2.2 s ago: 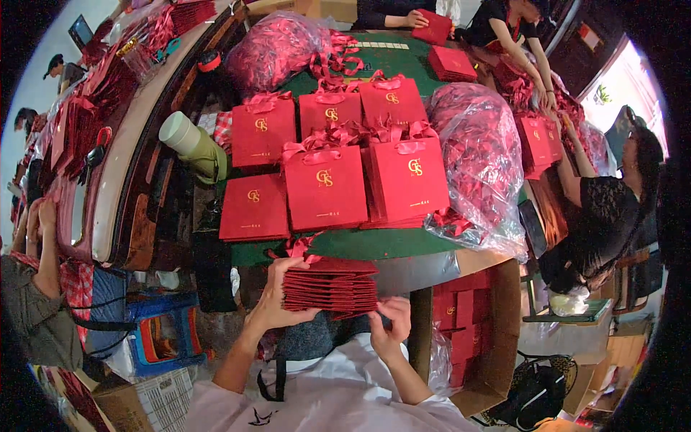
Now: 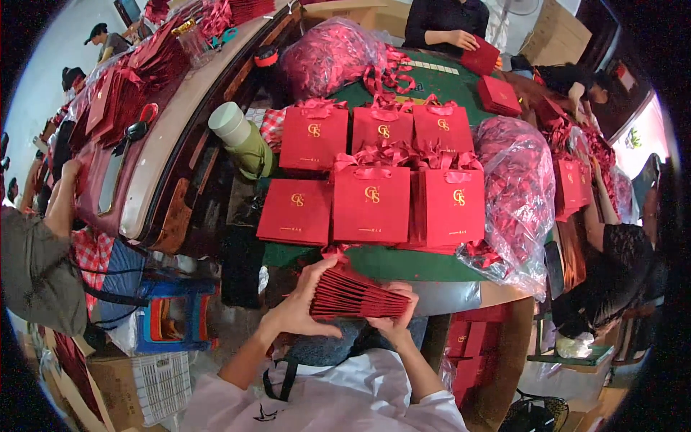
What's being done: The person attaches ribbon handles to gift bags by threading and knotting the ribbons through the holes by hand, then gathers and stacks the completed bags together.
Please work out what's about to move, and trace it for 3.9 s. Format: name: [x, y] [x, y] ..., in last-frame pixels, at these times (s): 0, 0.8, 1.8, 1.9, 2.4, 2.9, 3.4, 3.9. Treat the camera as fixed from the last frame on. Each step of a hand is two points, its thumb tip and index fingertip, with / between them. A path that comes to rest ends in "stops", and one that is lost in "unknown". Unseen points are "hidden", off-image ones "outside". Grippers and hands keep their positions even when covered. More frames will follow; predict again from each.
stack of red gift bags with ribbon handles: [356, 296] [360, 294] [347, 330] [349, 341] [345, 357] [327, 384] [328, 390] [327, 393]
left hand: [343, 332]/[336, 262] [341, 304]/[331, 276] [303, 337]/[332, 323] [308, 339]/[336, 330] [326, 359]/[333, 348] [309, 377]/[319, 360] [306, 382]/[322, 370] [310, 383]/[325, 370]
right hand: [358, 316]/[394, 293] [363, 310]/[396, 279] [363, 361]/[352, 352] [363, 369]/[350, 360] [355, 395]/[342, 380] [359, 354]/[357, 336] [341, 333]/[343, 323] [343, 370]/[343, 363]

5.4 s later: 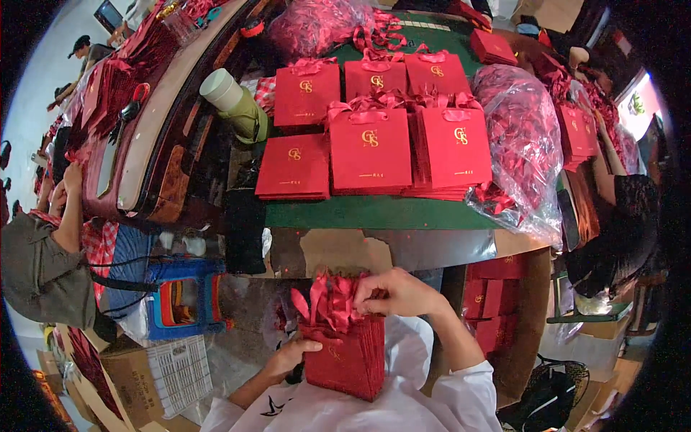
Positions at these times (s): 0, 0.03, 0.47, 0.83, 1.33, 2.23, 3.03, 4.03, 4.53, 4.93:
stack of red gift bags with ribbon handles: [343, 350] [343, 350] [346, 354] [342, 351] [344, 352] [339, 353] [319, 287] [389, 248] stops
left hand: [320, 346]/[334, 337] [320, 347]/[333, 339] [325, 351]/[331, 337] [311, 345]/[319, 343] [312, 346]/[325, 340] [304, 343]/[316, 339] [291, 298]/[297, 270] [375, 255]/[372, 242] [367, 258]/[362, 250] [369, 256]/[342, 246]
right hand: [362, 308]/[358, 302] [361, 304]/[358, 300] [357, 267]/[358, 260] [363, 299]/[366, 293] [385, 322]/[384, 312] [371, 269]/[372, 269] [366, 312]/[371, 251] [417, 239]/[423, 231] [414, 237]/[416, 228] [414, 238]/[423, 227]

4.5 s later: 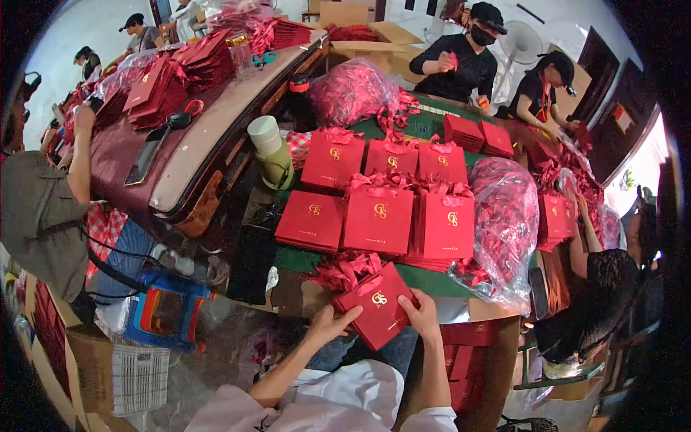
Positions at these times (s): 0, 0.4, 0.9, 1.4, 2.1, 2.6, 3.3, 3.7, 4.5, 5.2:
single red gift bag with gold logo: [311, 218] [311, 218] [311, 218] [311, 218] [311, 218] [317, 215] [284, 316] [292, 346] [295, 365] [315, 368]
left hand: [359, 310]/[353, 304] [361, 308]/[337, 296] [360, 305]/[332, 294] [357, 305]/[330, 290] [338, 304]/[317, 285] [312, 302]/[311, 291] [246, 278]/[278, 281] [274, 330]/[286, 312] [294, 345]/[299, 340] [315, 357]/[314, 349]
right hand: [401, 298]/[404, 292] [402, 299]/[410, 291] [405, 297]/[415, 284] [403, 299]/[414, 285] [345, 261]/[346, 242] [337, 247]/[335, 230] [325, 343]/[307, 328] [330, 375]/[312, 362] [464, 291]/[464, 287] [485, 319]/[489, 316]

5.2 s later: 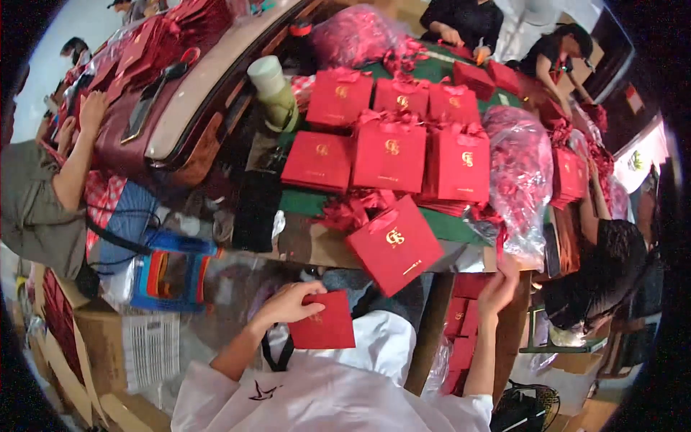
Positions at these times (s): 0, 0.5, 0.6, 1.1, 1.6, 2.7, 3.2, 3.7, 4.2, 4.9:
single red gift bag with gold logo: [323, 321] [324, 327] [325, 328] [325, 331] [326, 329] [318, 315] [297, 309] [319, 321] [272, 300] [298, 321]
red satin ribbon: [501, 240] [388, 353] [356, 352] [357, 353] [355, 349] [330, 318] [339, 328] [330, 330] [332, 315] [350, 326]
left hand: [322, 308]/[321, 299] [330, 314]/[331, 300] [332, 315]/[333, 301] [334, 317]/[333, 304] [337, 314]/[335, 301] [315, 314]/[314, 305] [322, 329]/[327, 325] [317, 331]/[311, 327] [270, 286]/[261, 281] [300, 293]/[292, 288]
right hand: [497, 268]/[501, 265] [404, 333]/[406, 329] [362, 321]/[363, 314] [349, 316]/[351, 312] [348, 315]/[350, 311] [338, 309]/[338, 305] [335, 319]/[334, 317] [340, 300]/[338, 301] [362, 336]/[362, 330] [384, 369]/[375, 351]

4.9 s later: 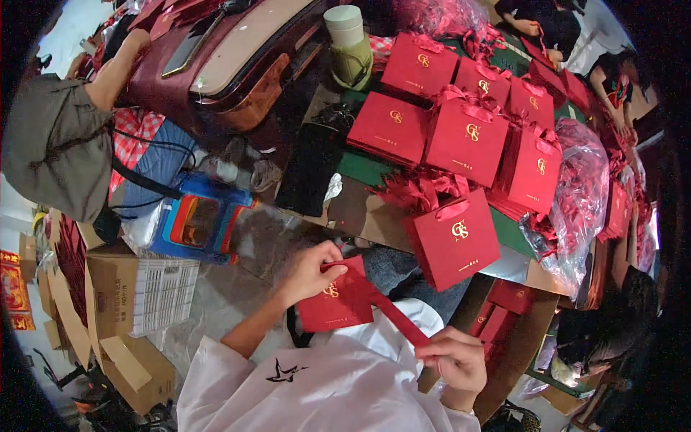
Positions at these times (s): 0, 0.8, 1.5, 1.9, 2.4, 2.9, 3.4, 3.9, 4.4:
single red gift bag with gold logo: [335, 296] [351, 295] [346, 288] [345, 289] [350, 287] [348, 296] [351, 298] [346, 298] [345, 297]
red satin ribbon: [397, 319] [368, 287] [364, 275] [360, 277] [363, 278] [351, 291] stops
left hand: [342, 267]/[336, 259] [350, 297]/[348, 281] [335, 273]/[335, 264] [336, 276]/[337, 271] [340, 283]/[342, 276] [349, 292]/[341, 275] [348, 293]/[341, 286] [347, 277]/[334, 274] [338, 282]/[327, 275]
right hand: [420, 371]/[417, 351] [376, 281]/[379, 275] [356, 286]/[360, 283] [347, 286]/[353, 285] [351, 280]/[356, 281] [364, 276]/[366, 271] [352, 279]/[355, 280] [351, 265]/[348, 263] [361, 260]/[373, 265]

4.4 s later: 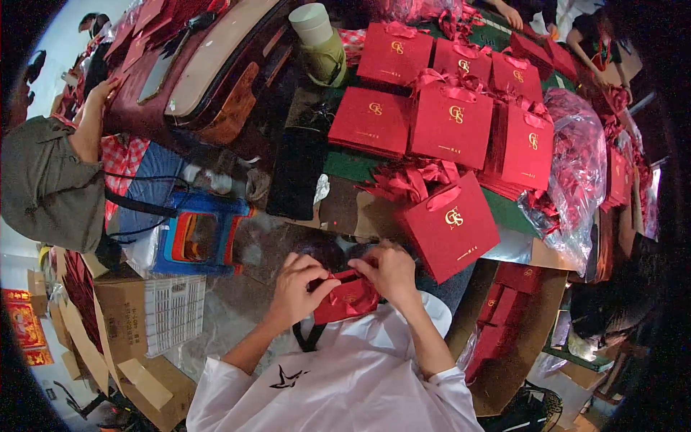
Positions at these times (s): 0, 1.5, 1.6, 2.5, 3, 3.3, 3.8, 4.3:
single red gift bag with gold logo: [345, 297] [330, 271] [329, 273] [339, 263] [369, 278] [359, 272] [361, 269] [359, 261]
red satin ribbon: [354, 294] [341, 262] [341, 264] [345, 218] [355, 234] [347, 240] [354, 237] [357, 222]
left hand: [336, 283]/[324, 278] [313, 297]/[314, 269] [312, 297]/[312, 273] [334, 292]/[332, 263] [348, 248]/[342, 241] [346, 254]/[343, 248] [353, 257]/[352, 245] [350, 236]/[351, 227]
right hand: [358, 259]/[371, 261] [374, 223]/[367, 232] [375, 219]/[368, 227] [345, 251]/[355, 226] [397, 261]/[394, 242] [524, 230]/[526, 220] [544, 221]/[546, 214] [580, 276]/[574, 272]

